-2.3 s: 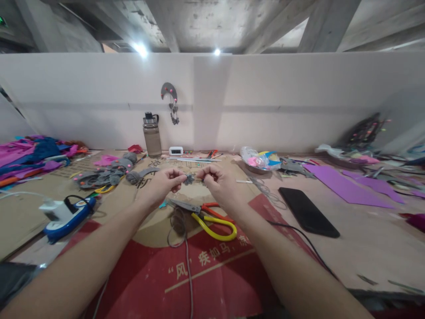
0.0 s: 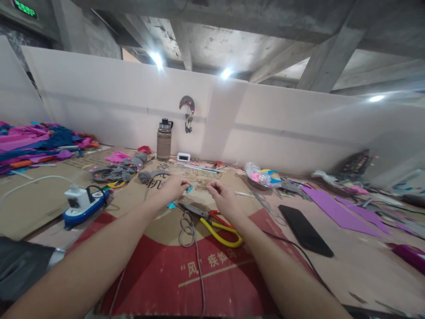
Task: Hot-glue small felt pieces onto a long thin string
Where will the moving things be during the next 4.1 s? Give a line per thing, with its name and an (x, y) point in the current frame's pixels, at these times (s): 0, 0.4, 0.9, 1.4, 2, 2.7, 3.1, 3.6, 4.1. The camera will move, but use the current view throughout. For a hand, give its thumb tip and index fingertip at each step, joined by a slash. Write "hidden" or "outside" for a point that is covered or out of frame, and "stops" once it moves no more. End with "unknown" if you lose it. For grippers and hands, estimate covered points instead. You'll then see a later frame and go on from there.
small grey felt piece: (188, 190) (194, 196) hidden hidden hidden hidden hidden hidden hidden
left hand: (190, 186)/(192, 189) (195, 193)/(195, 194) (192, 189)/(194, 190) (205, 187)/(204, 188) (206, 192)/(200, 195) (205, 184)/(201, 188) (205, 187)/(203, 189) (207, 186)/(207, 187) (209, 190)/(204, 193)
right hand: (209, 186)/(208, 189) (202, 199)/(194, 193) (196, 206)/(192, 206) (206, 185)/(206, 192) (202, 190)/(203, 189) (207, 185)/(204, 183) (208, 188)/(207, 190) (206, 184)/(208, 187) (205, 187)/(207, 188)

